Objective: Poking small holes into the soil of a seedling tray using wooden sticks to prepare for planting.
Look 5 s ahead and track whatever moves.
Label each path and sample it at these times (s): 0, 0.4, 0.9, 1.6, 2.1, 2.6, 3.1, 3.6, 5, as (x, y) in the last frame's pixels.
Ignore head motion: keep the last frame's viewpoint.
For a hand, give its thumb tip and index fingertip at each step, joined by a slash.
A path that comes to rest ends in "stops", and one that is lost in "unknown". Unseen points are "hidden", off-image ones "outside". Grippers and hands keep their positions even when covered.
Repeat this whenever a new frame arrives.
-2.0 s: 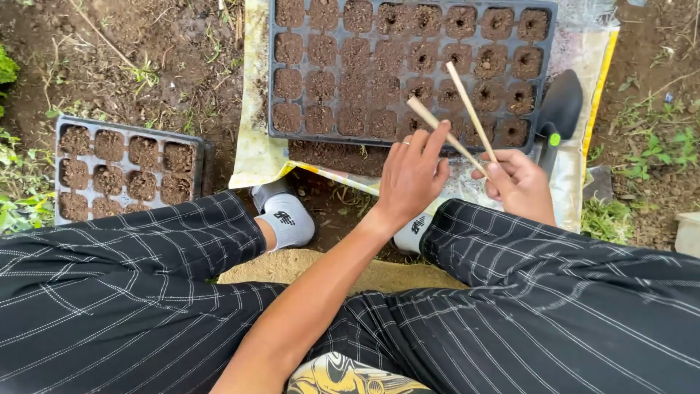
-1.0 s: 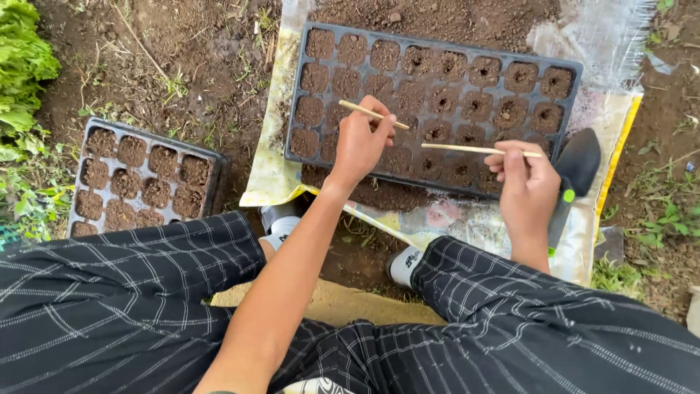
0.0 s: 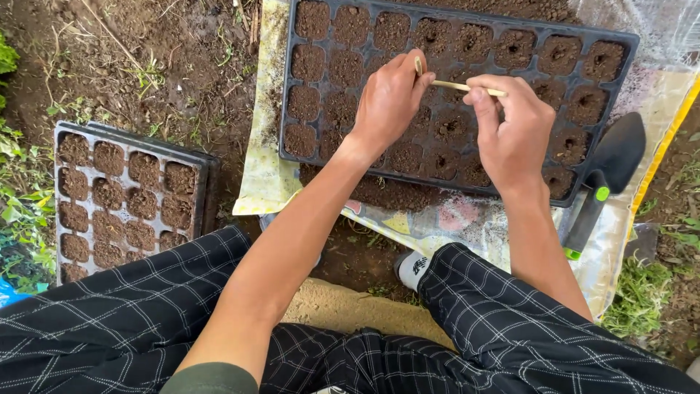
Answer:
wooden stick: (419, 67) (436, 57) (395, 42) (375, 42) (387, 58) (389, 63) (390, 67) (401, 68) (398, 64)
wooden stick: (468, 89) (522, 59) (564, 86) (508, 98) (483, 97) (472, 98) (468, 101) (464, 103) (457, 100)
left hand: (429, 75)/(417, 78) (412, 86)/(440, 30) (408, 65)/(412, 61) (393, 57)/(394, 42) (402, 68)/(404, 57) (403, 73)/(408, 60) (402, 76)/(405, 67) (413, 77)/(415, 66) (407, 73)/(409, 64)
right hand: (473, 90)/(474, 80) (554, 123)/(523, 126) (501, 144)/(508, 121) (492, 100)/(495, 87) (479, 100)/(478, 89) (467, 100)/(464, 87) (460, 102)/(459, 91) (455, 103)/(456, 96) (451, 100)/(449, 94)

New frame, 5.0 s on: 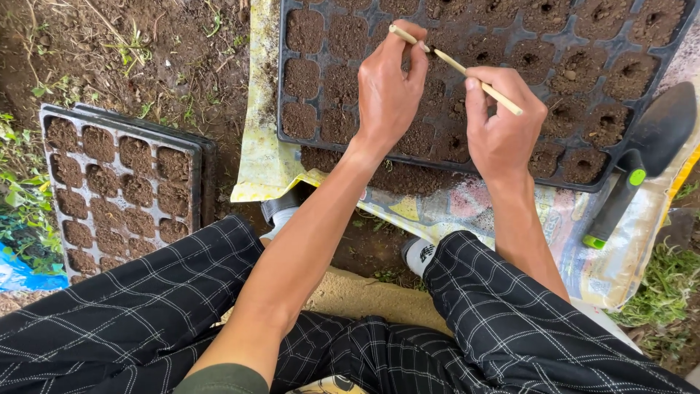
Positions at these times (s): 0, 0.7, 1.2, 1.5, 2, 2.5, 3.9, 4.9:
wooden stick: (409, 38) (420, 42) (437, 47) (437, 49) (426, 86) (428, 120) (416, 117) (419, 118)
wooden stick: (478, 81) (472, 82) (488, 84) (513, 93) (513, 154) (499, 164) (483, 153) (483, 153)
left hand: (420, 49)/(422, 38) (430, 52)/(433, 42) (446, 54)/(448, 42) (445, 58)/(452, 45) (437, 96)/(443, 88) (436, 122)/(444, 113) (421, 119)/(431, 112) (425, 120)/(434, 116)
right hand: (471, 81)/(470, 73) (464, 81)/(461, 76) (479, 85)/(480, 75) (505, 95)/(504, 81) (511, 160)/(508, 144) (504, 168)/(490, 151) (487, 154)/(473, 145) (488, 157)/(474, 144)

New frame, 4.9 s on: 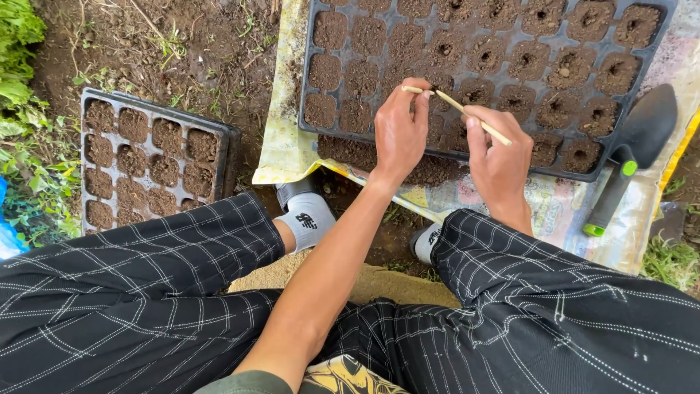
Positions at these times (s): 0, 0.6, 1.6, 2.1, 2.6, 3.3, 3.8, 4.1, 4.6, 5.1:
wooden stick: (417, 90) (418, 92) (389, 95) (377, 123) (412, 127) (389, 140) (389, 146) stops
wooden stick: (472, 117) (473, 119) (494, 160) (588, 169) (532, 166) (464, 162) (449, 166) (447, 169) stops
left hand: (422, 91)/(429, 88) (422, 93)/(430, 86) (397, 101)/(401, 91) (381, 123)/(387, 120) (421, 124)/(423, 123) (389, 142)/(396, 138) stops
right hand: (476, 119)/(465, 111) (476, 119)/(465, 111) (496, 164)/(491, 151) (611, 170)/(596, 160) unknown

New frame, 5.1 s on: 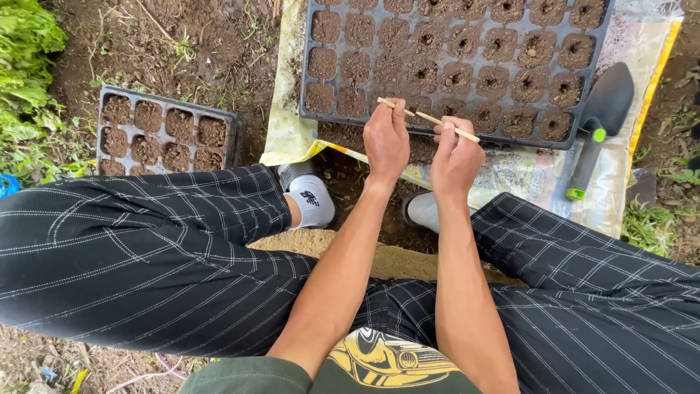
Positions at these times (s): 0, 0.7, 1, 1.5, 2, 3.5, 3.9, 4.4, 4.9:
wooden stick: (396, 107) (396, 105) (396, 106) (395, 105) (397, 106) (357, 95) (361, 96) stops
wooden stick: (447, 126) (447, 125) (445, 127) (444, 126) (446, 126) (416, 115) (403, 115) (406, 116) (410, 116)
left hand: (395, 103)/(401, 105) (398, 100)/(403, 103) (395, 100)/(402, 103) (394, 99)/(401, 103) (399, 102)/(405, 107) (359, 89)/(364, 94) (364, 91)/(368, 95) stops
right hand: (451, 124)/(441, 121) (449, 124)/(440, 119) (449, 124)/(440, 120) (448, 124)/(438, 121) (449, 124)/(440, 119) (420, 113)/(411, 109) (406, 113)/(399, 109) stops

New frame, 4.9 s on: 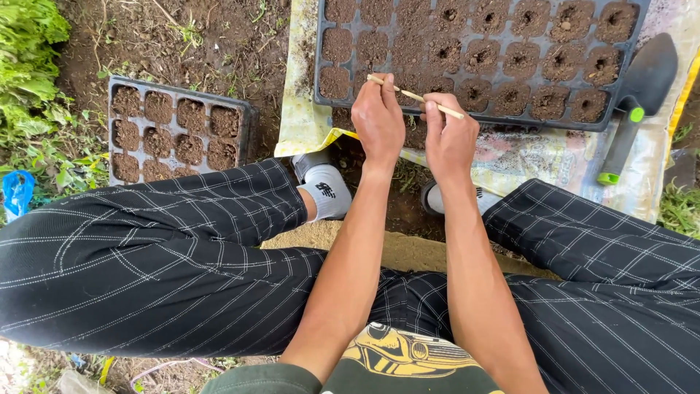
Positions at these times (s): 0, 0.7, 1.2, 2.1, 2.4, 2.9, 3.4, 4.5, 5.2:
wooden stick: (383, 83) (382, 81) (382, 82) (385, 82) (382, 83) (377, 66) stops
wooden stick: (432, 104) (432, 104) (435, 102) (438, 101) (438, 102) (454, 83) (440, 76) (434, 77) (433, 77)
left hand: (384, 77)/(390, 81) (384, 74)/(390, 80) (385, 74)/(390, 81) (385, 75)/(392, 82) (384, 75)/(391, 84) (382, 66)/(386, 62) stops
right hand: (432, 100)/(423, 98) (433, 99)/(423, 98) (435, 98)/(425, 97) (439, 98)/(429, 95) (440, 98)/(429, 95) (456, 87)/(447, 74) (447, 80)/(436, 67) (438, 84)/(432, 69) (438, 83)/(431, 70)

